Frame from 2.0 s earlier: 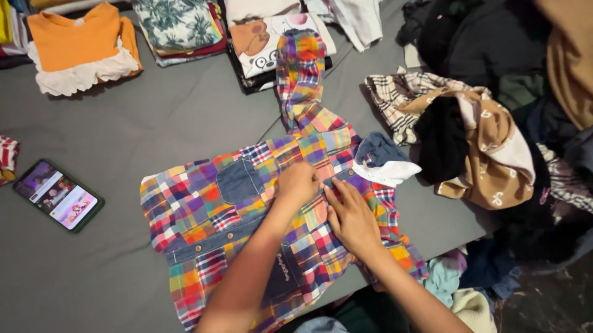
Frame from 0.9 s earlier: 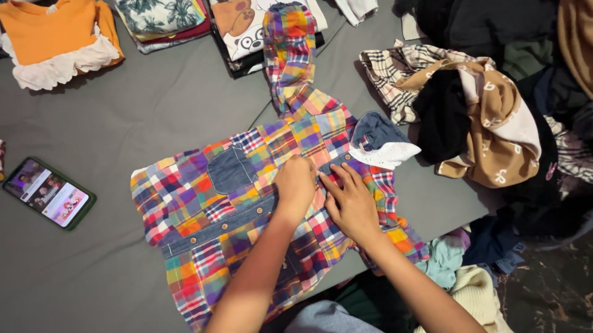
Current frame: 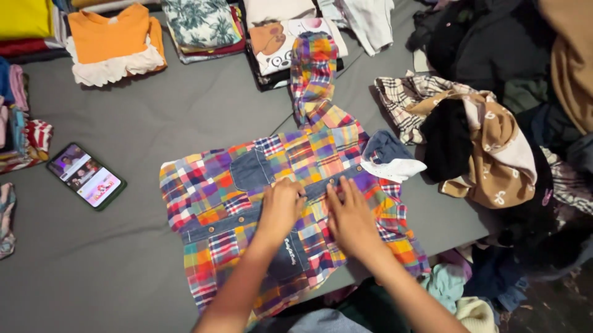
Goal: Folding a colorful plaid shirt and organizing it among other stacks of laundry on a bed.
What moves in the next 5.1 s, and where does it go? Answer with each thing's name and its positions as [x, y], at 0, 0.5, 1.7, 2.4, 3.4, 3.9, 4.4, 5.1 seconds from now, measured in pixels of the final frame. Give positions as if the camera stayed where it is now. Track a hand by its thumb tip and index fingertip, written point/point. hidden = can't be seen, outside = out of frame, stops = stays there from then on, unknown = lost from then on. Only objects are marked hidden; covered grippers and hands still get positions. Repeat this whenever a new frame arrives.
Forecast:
left hand: [305, 200]/[302, 193] [293, 197]/[291, 192] [254, 236]/[253, 228] [233, 225]/[226, 218] [211, 235]/[206, 227] [213, 233]/[208, 232] [215, 235]/[204, 225] [200, 240]/[202, 234]
right hand: [331, 216]/[330, 186] [311, 236]/[305, 206] [292, 227]/[281, 203] [272, 204]/[272, 200] [250, 244]/[236, 220] [249, 246]/[236, 223] [250, 245]/[237, 223] [333, 203]/[340, 187]

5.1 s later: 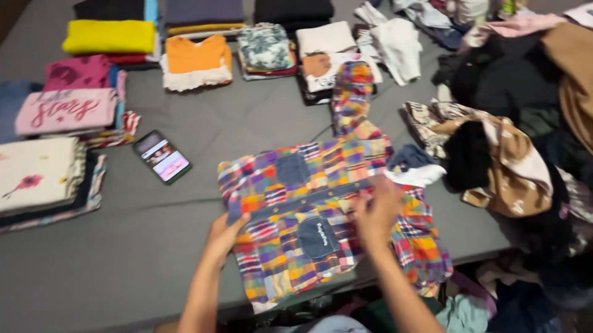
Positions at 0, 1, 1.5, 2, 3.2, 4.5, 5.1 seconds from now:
colorful plaid shirt: [320, 203] [356, 196] [309, 206] [295, 247] [291, 256] [283, 208] [255, 27]
left hand: [247, 216]/[247, 214] [341, 103]/[349, 68] [237, 163]/[223, 158] [284, 180]/[268, 192] [260, 197]/[271, 200] [186, 159]/[190, 162] outside
right hand: [363, 194]/[370, 181] [472, 155]/[475, 147] [398, 119]/[396, 103] [302, 175]/[320, 178] [336, 168]/[330, 175] [345, 123]/[346, 115] outside

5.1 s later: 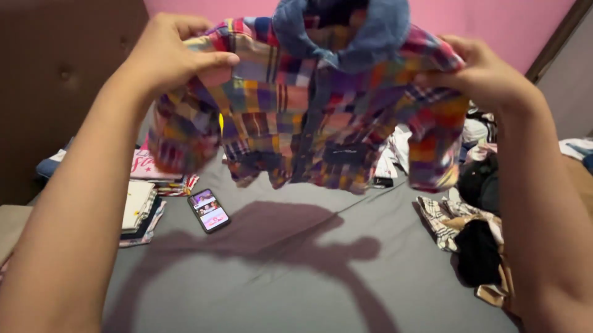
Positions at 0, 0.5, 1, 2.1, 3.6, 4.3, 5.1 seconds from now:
colorful plaid shirt: [310, 111] [337, 197] [352, 152] [322, 220] [321, 245] [314, 246] [312, 248]
left hand: [226, 52]/[213, 32] [274, 98]/[277, 100] [301, 84]/[304, 83] [268, 278]/[280, 244] [272, 275]/[260, 251] [298, 290]/[303, 281] [261, 279]/[273, 277]
right hand: [422, 79]/[417, 53] [433, 131]/[420, 107] [468, 95]/[465, 95] [352, 268]/[333, 250] [405, 249]/[418, 244] [353, 223]/[358, 214] [387, 279]/[375, 266]

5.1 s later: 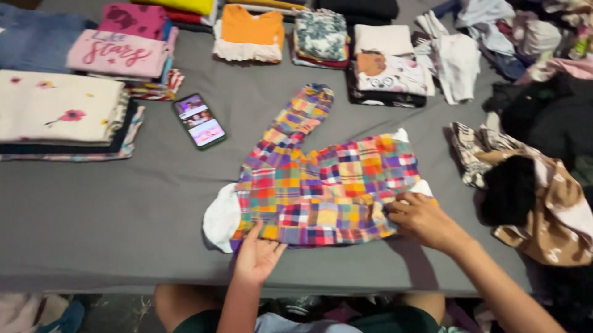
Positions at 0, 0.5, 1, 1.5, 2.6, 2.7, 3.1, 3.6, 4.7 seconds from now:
colorful plaid shirt: [320, 194] [326, 194] [328, 194] [333, 194] [333, 195] [330, 196] [333, 201] stops
left hand: [259, 221]/[272, 216] [264, 234]/[266, 223] [229, 224]/[197, 220] [248, 240]/[231, 220] [265, 171]/[262, 164] [260, 179]/[256, 171] [251, 188]/[256, 179] [310, 204]/[321, 189] [261, 173]/[258, 169]
right hand: [400, 232]/[389, 217] [383, 200]/[388, 204] [328, 196]/[324, 192] [251, 189]/[250, 199] [412, 156]/[408, 149] [419, 168]/[413, 156] [430, 186]/[418, 170] [377, 191]/[378, 182] [382, 188]/[398, 187]

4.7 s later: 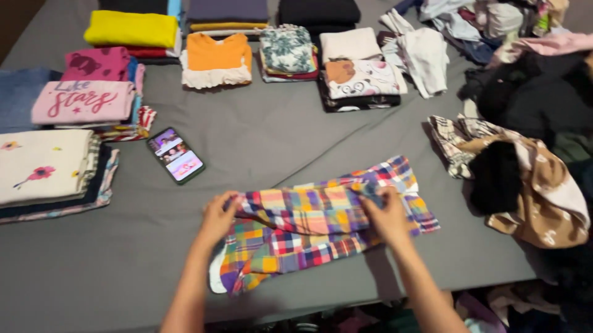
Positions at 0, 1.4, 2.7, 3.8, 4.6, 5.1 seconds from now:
colorful plaid shirt: [320, 222] [316, 225] [323, 236] [317, 225] [322, 227] [316, 230]
left hand: [240, 201]/[237, 196] [284, 248]/[275, 242] [260, 213]/[257, 212] [337, 274]/[343, 236] [271, 277]/[289, 236] [336, 228]/[336, 201]
right hand: [364, 198]/[380, 195] [422, 220]/[434, 221] [362, 197]/[369, 190] [412, 171]/[425, 164] [366, 215]/[377, 198] [413, 194]/[420, 198]

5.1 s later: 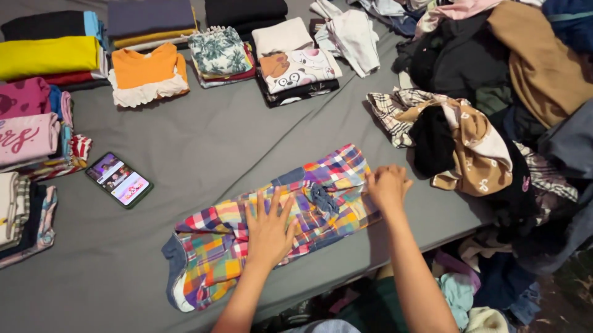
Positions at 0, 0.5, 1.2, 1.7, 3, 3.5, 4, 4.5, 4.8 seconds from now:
colorful plaid shirt: [278, 227] [283, 221] [272, 232] [278, 224] [271, 241] [258, 228] [273, 245] [265, 247] [260, 249]
left hand: [295, 221]/[291, 194] [277, 261]/[277, 251] [157, 282]/[158, 246] [273, 227]/[270, 198] [234, 240]/[220, 235] [241, 232]/[217, 226] [273, 281]/[277, 279] [266, 284]/[258, 267] [257, 269]/[203, 268]
right hand: [366, 174]/[374, 176] [281, 209]/[281, 187] [215, 246]/[218, 216] [292, 208]/[276, 195] [313, 240]/[326, 223] [288, 193]/[292, 197] [326, 240]/[330, 243] [298, 224]/[295, 220] [298, 211]/[302, 215]

